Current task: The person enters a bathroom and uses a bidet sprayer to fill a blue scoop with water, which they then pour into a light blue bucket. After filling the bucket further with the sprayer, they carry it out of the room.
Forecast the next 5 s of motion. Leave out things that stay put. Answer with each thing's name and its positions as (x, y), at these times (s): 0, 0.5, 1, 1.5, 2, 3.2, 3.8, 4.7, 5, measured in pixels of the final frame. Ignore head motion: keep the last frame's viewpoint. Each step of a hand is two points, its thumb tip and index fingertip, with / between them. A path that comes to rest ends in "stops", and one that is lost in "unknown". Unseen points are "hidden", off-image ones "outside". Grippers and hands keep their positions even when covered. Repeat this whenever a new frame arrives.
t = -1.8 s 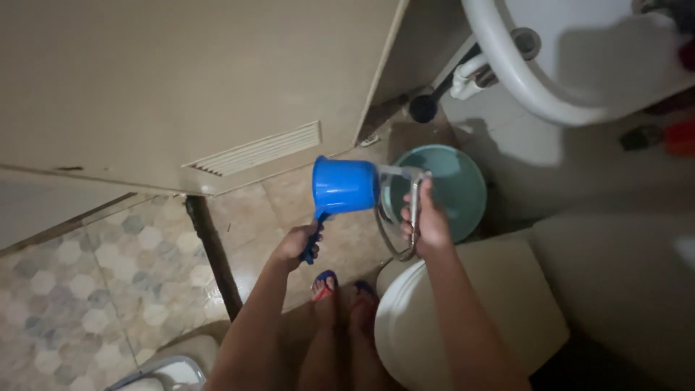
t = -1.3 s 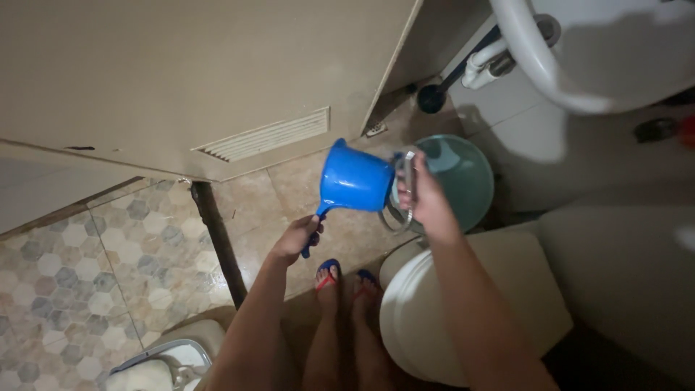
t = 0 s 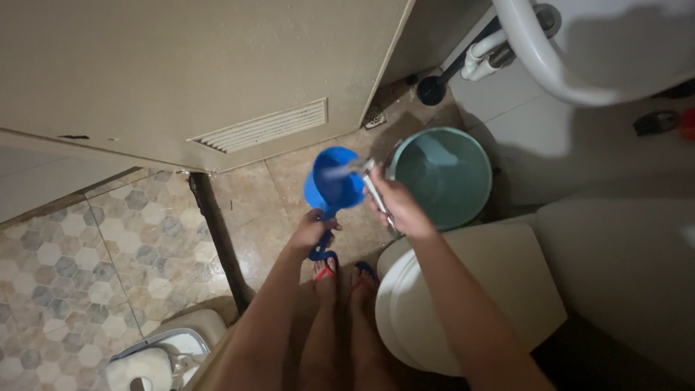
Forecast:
blue plastic water scoop: (333, 182) (302, 154) (319, 168) (317, 169) (321, 169) (320, 167) (317, 159) (333, 170) (337, 172)
chrome bidet sprayer: (375, 190) (353, 210) (364, 189) (381, 189) (373, 199) (383, 191) (379, 200) (372, 190) (380, 188)
left hand: (335, 221)/(333, 220) (304, 206)/(283, 196) (307, 215)/(301, 207) (314, 219)/(313, 207) (322, 219)/(327, 211) (320, 214)/(320, 199) (316, 210)/(321, 203) (325, 226)/(335, 211) (329, 228)/(337, 215)
right hand: (377, 168)/(366, 194) (352, 195)/(352, 218) (368, 171)/(357, 191) (384, 162)/(372, 189) (379, 176)/(366, 198) (386, 173)/(378, 193) (386, 178)/(374, 199) (371, 178)/(369, 197) (380, 173)/(377, 195)

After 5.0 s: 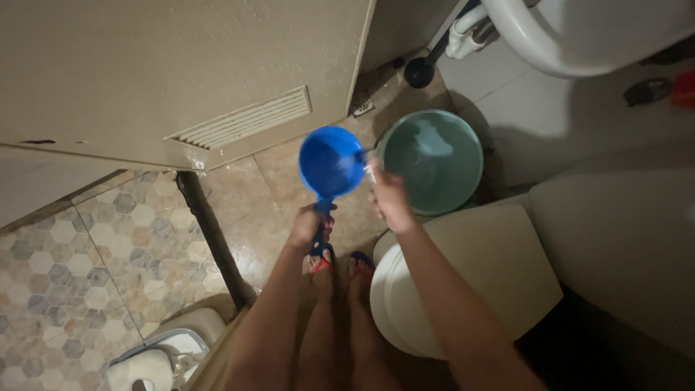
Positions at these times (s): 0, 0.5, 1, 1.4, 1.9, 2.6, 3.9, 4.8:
blue plastic water scoop: (330, 164) (333, 164) (283, 145) (294, 119) (321, 113) outside hidden (566, 42)
chrome bidet sprayer: (374, 177) (364, 185) (351, 201) (344, 192) (418, 156) (445, 189) (445, 185) (442, 223)
light blue plastic bucket: (431, 162) (431, 162) (431, 162) (431, 162) (431, 162) (431, 162) (430, 151) (408, 107)
left hand: (325, 221)/(334, 207) (325, 222)/(334, 208) (301, 214)/(285, 186) (310, 186)/(300, 161) (307, 184)/(301, 156) outside (385, 158)/(373, 156) (387, 187)/(396, 168)
right hand: (372, 162)/(371, 185) (365, 173)/(363, 194) (351, 193)/(349, 209) (350, 186)/(342, 195) (435, 138)/(410, 153) (467, 173)/(435, 188) (462, 173)/(438, 188) (460, 215)/(436, 226)

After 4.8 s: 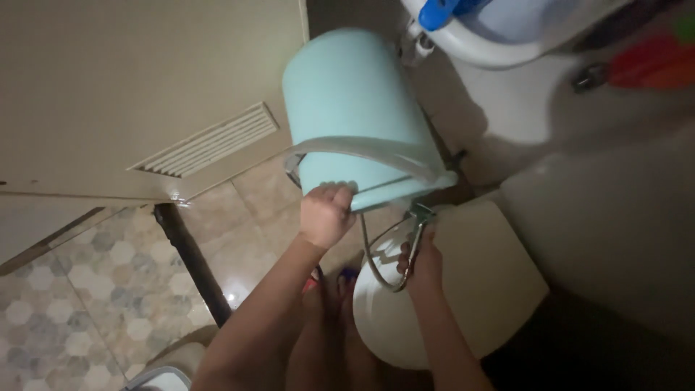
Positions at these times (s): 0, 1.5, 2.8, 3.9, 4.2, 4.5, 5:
chrome bidet sprayer: (416, 237) (350, 234) (334, 256) (267, 275) (260, 308) (343, 256) (314, 265)
light blue plastic bucket: (358, 125) (289, 220) (259, 238) (267, 224) (263, 222) (264, 228) (264, 232)
left hand: (348, 209)/(353, 188) (221, 263)/(224, 248) (193, 297)/(195, 283) (165, 249)/(198, 245) (175, 243)/(205, 241) (175, 244)/(201, 253) (175, 255)/(201, 252)
right hand: (433, 227)/(410, 241) (355, 216)/(341, 237) (329, 237)/(328, 257) (259, 262)/(258, 276) (252, 303)/(263, 315) (337, 252)/(344, 267) (315, 253)/(325, 274)

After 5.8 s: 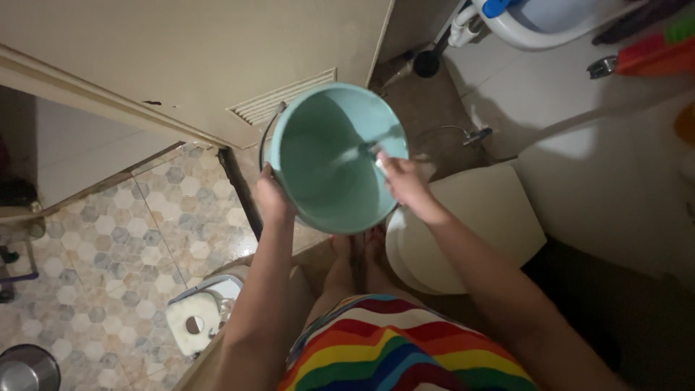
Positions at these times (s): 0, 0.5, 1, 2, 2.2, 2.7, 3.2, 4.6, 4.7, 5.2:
chrome bidet sprayer: (382, 164) (373, 178) (424, 169) (372, 204) (369, 187) (361, 151) (408, 148) (383, 164) (394, 155) (388, 153)
light blue plastic bucket: (339, 157) (340, 155) (339, 151) (265, 122) (248, 114) (285, 97) (329, 151) (342, 140) stops
left hand: (266, 162)/(281, 158) (268, 159)/(279, 159) (281, 150)/(292, 155) (399, 126)/(398, 130) (400, 114)/(398, 117) (343, 130)/(313, 135) (275, 180)/(276, 170) (284, 175)/(279, 162) stops
right hand: (378, 156)/(378, 174) (377, 167)/(375, 179) (397, 174)/(410, 177) (379, 129)/(371, 126) (383, 115)/(369, 109) (355, 152)/(355, 155) (416, 126)/(406, 161) (382, 157)/(389, 182) (395, 144)/(396, 172) (395, 140)/(385, 166)

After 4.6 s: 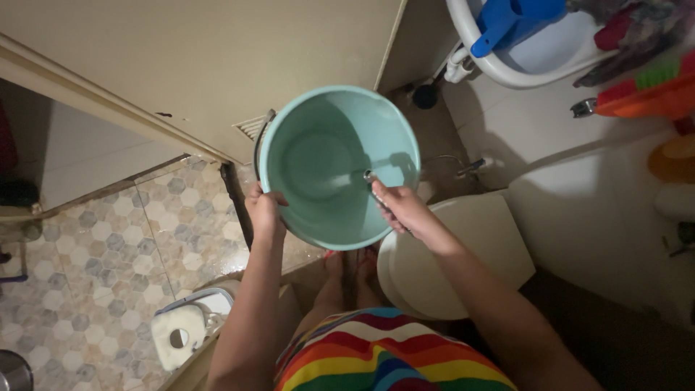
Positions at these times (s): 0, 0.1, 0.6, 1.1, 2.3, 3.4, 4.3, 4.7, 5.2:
chrome bidet sprayer: (377, 191) (388, 183) (383, 180) (402, 164) (512, 113) (541, 94) (533, 93) (509, 92) (531, 78)
light blue plastic bucket: (339, 167) (339, 168) (343, 168) (345, 173) (348, 155) (364, 154) (366, 165) (373, 163) (402, 180)
left hand: (281, 200)/(277, 186) (282, 202)/(277, 187) (286, 200)/(282, 187) (286, 201)/(282, 189) (291, 177)/(290, 167) (306, 169)/(306, 159) (313, 177)/(312, 169) (317, 177)/(316, 166) (333, 197)/(330, 185)
right hand: (376, 185)/(383, 209) (389, 173)/(390, 199) (389, 169)/(379, 193) (404, 160)/(404, 185) (511, 116)/(499, 116) (513, 103)/(535, 99) (528, 101)/(517, 104) (514, 116)/(506, 112) (374, 210)/(373, 208)

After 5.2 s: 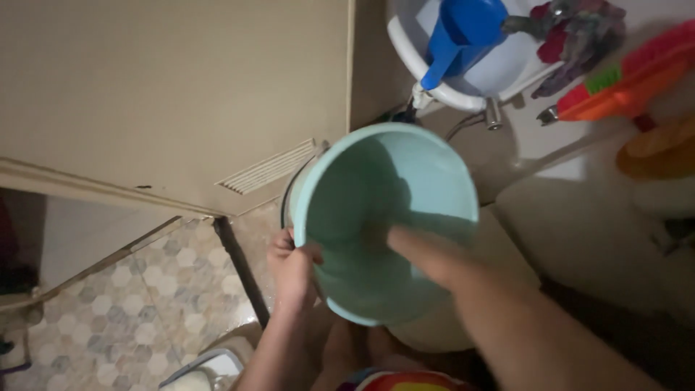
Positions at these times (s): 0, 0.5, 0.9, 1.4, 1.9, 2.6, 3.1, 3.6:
light blue plastic bucket: (382, 224) (381, 220) (402, 220) (371, 209) (266, 245) (302, 275) (231, 299) (188, 307)
left hand: (315, 250)/(310, 238) (303, 265)/(297, 254) (315, 260)/(306, 242) (308, 262)/(300, 251) (222, 309)/(216, 303) (233, 373)/(241, 378) outside (232, 384)/(236, 380)
right hand: (367, 246)/(367, 243) (354, 241)/(357, 236) (335, 252)/(336, 247) (360, 216)/(357, 213) (331, 257)/(336, 245) (310, 256)/(304, 268) (177, 338)/(183, 337) (131, 363)/(137, 355)

